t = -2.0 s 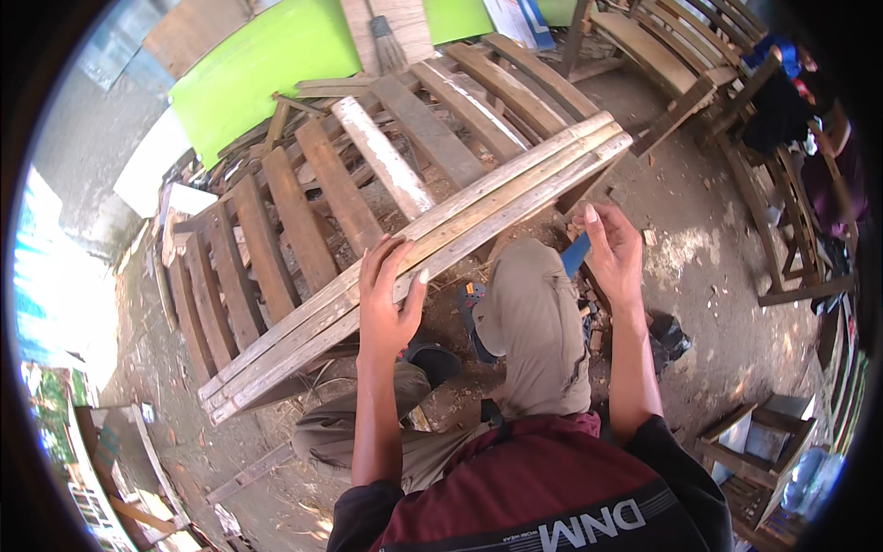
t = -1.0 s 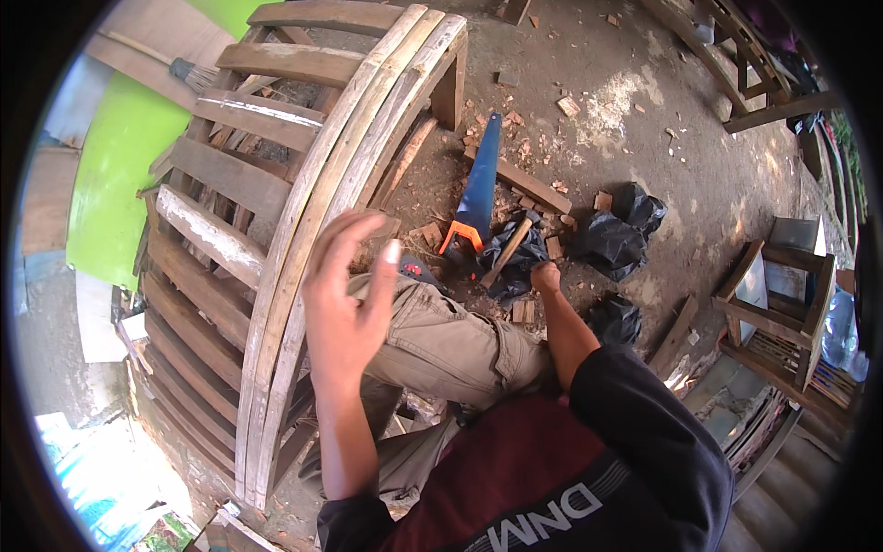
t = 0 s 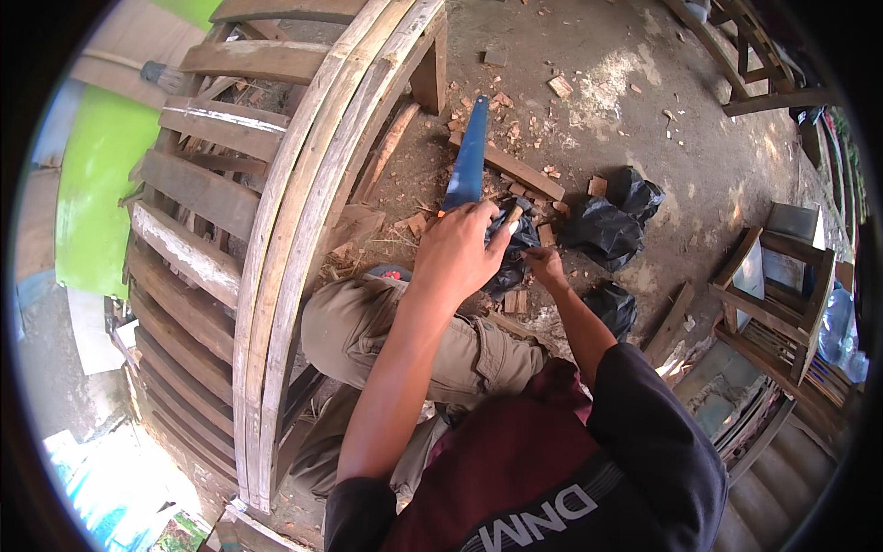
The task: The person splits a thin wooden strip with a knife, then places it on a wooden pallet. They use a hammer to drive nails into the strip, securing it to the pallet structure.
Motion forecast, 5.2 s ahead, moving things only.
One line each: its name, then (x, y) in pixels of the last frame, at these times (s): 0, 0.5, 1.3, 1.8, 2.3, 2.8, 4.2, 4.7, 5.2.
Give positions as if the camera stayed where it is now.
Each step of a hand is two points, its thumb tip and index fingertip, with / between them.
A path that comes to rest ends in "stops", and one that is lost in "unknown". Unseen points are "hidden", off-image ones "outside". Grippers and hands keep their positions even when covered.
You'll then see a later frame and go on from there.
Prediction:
claw hammer with wooden handle: (512, 219) (506, 224) (503, 226) (532, 181) outside outside outside outside outside
small metal nail: hidden (526, 210) (372, 152) hidden hidden hidden (384, 2) stops
left hand: (503, 228)/(490, 216) (521, 219)/(512, 203) (363, 152)/(368, 138) outside outside outside/(377, 0) outside outside (383, 6)/(378, 1)
right hand: (521, 254)/(524, 253) (539, 204)/(528, 203) (479, 237)/(497, 240) (521, 194)/(520, 210) (490, 10)/(475, 28) (478, 3)/(468, 25) (475, 44)/(462, 65) (458, 55)/(454, 75) (439, 37)/(456, 38)

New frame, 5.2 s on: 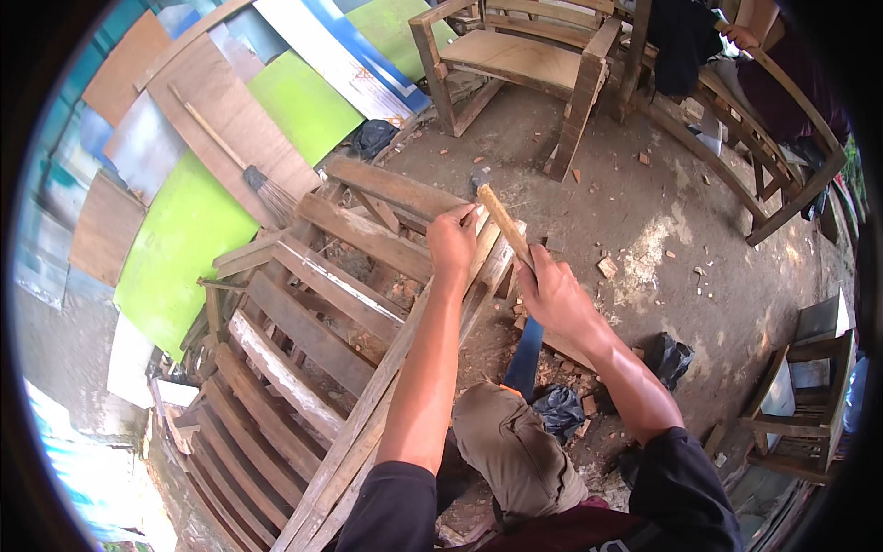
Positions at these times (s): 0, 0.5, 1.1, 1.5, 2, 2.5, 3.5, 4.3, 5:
claw hammer with wooden handle: (506, 226) (507, 211) (493, 207) (486, 212) (483, 202) (487, 200) (487, 241) (500, 245) (599, 389)
left hand: (475, 214)/(470, 206) (473, 213)/(469, 207) (477, 214)/(472, 207) (476, 214)/(473, 206) (462, 223)/(452, 204) (461, 224)/(434, 204) (460, 221)/(431, 205) (457, 224)/(430, 205) (490, 321)/(464, 281)
right hand: (522, 266)/(533, 265) (524, 262)/(534, 255) (529, 254)/(540, 253) (527, 255)/(538, 251) (523, 247)/(535, 243) (532, 250)/(540, 244) (533, 264)/(545, 261) (533, 259)/(545, 267) (570, 371)/(576, 373)

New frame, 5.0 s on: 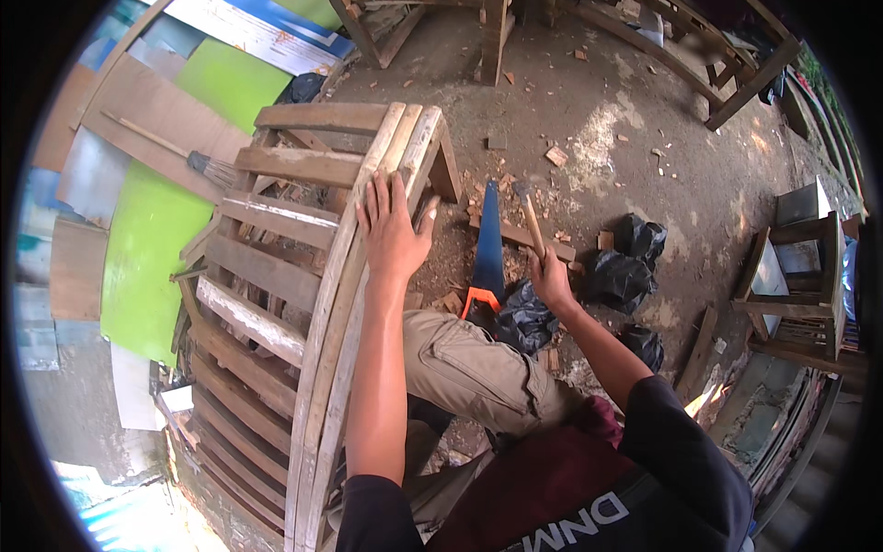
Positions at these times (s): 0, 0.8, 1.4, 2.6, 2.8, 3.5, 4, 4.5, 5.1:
claw hammer with wooden handle: (533, 225) (550, 310) (552, 311) (552, 311) (552, 311) (549, 282) (547, 275) (505, 240) (266, 508)
small metal nail: hidden hidden hidden (536, 310) (513, 320) (450, 310) hidden hidden hidden
left hand: (427, 209)/(393, 176) (533, 372)/(517, 347) (500, 374)/(482, 359) (495, 359)/(481, 349) (512, 356)/(500, 341) (439, 313)/(450, 301) (273, 389)/(274, 385) (297, 402)/(294, 398) outside/(280, 549)
right hand: (531, 254)/(539, 256) (539, 314)/(542, 309) (540, 311)/(540, 307) (534, 311)/(535, 308) (524, 321)/(521, 317) (542, 300)/(560, 289) (540, 293)/(555, 288) (487, 283)/(488, 284) (288, 501)/(279, 487)

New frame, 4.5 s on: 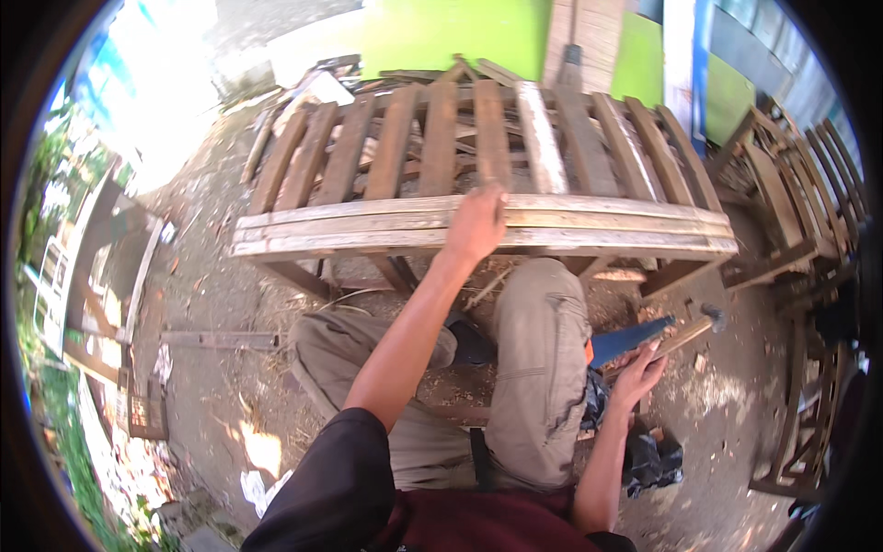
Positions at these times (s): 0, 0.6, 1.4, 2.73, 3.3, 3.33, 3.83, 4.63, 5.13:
claw hammer with wooden handle: (679, 339) (337, 177) (263, 200) (265, 195) (241, 200) (241, 204) (236, 193) (244, 201) (274, 199)
left hand: (496, 199)/(495, 196) (232, 213)/(238, 214) (233, 220)/(241, 223) (248, 220)/(247, 220) (252, 222)/(249, 221) (252, 222)/(249, 221) (251, 221)/(249, 218) (253, 218)/(251, 215) (246, 213)/(257, 216)
right hand: (649, 340)/(640, 343) (358, 204)/(368, 193) (275, 219)/(292, 213) (278, 217)/(289, 212) (259, 217)/(277, 211) (257, 217)/(277, 212) (254, 205)/(273, 203) (258, 214)/(279, 215) (290, 210)/(307, 209)

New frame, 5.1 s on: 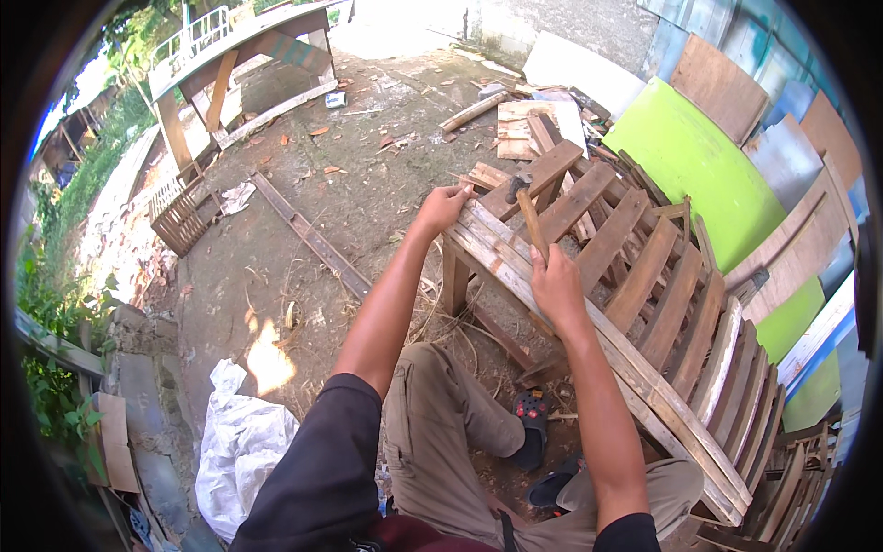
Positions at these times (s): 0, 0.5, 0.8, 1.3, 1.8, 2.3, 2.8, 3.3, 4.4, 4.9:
claw hammer with wooden handle: (533, 225) (520, 205) (504, 201) (509, 203) (514, 194) (515, 195) (507, 205) (524, 181) (516, 184) (529, 163)
right hand: (536, 249)/(545, 259) (527, 231)/(537, 242) (512, 225)/(523, 240) (514, 220)/(528, 235) (518, 221)/(530, 235) (520, 219)/(533, 237) (514, 223)/(527, 242) (527, 205)/(535, 224) (520, 214)/(530, 229) (534, 193)/(542, 212)

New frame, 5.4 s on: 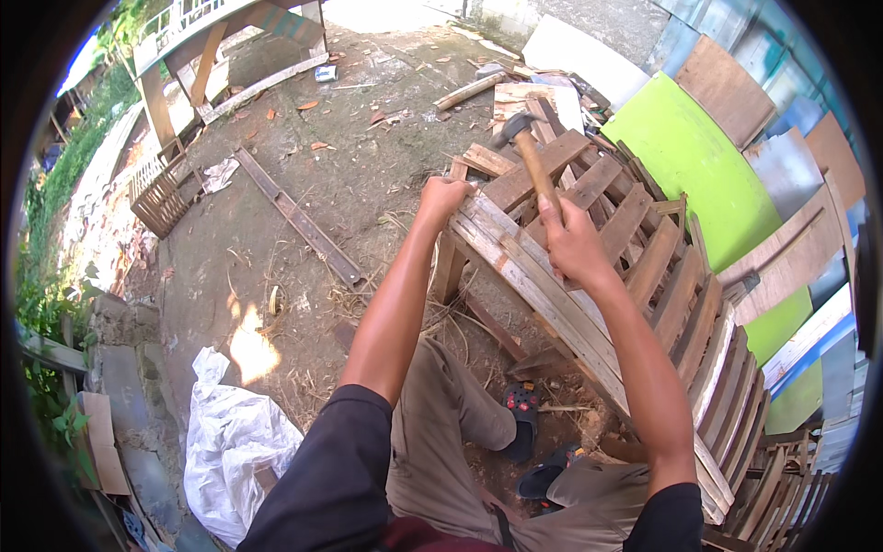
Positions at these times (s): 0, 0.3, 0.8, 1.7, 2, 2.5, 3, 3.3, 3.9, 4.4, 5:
claw hammer with wooden handle: (537, 174) (555, 165) (525, 211) (537, 210) (540, 217) (541, 218) (524, 196) (516, 189) (516, 188) (522, 182) (522, 191)
right hand: (540, 200)/(543, 223) (554, 191)/(553, 217) (539, 213)/(533, 232) (536, 229)/(536, 253) (543, 232)/(538, 254) (542, 232)/(537, 256) (529, 228)/(537, 241) (525, 223)/(538, 235) (527, 215)/(537, 229) stops

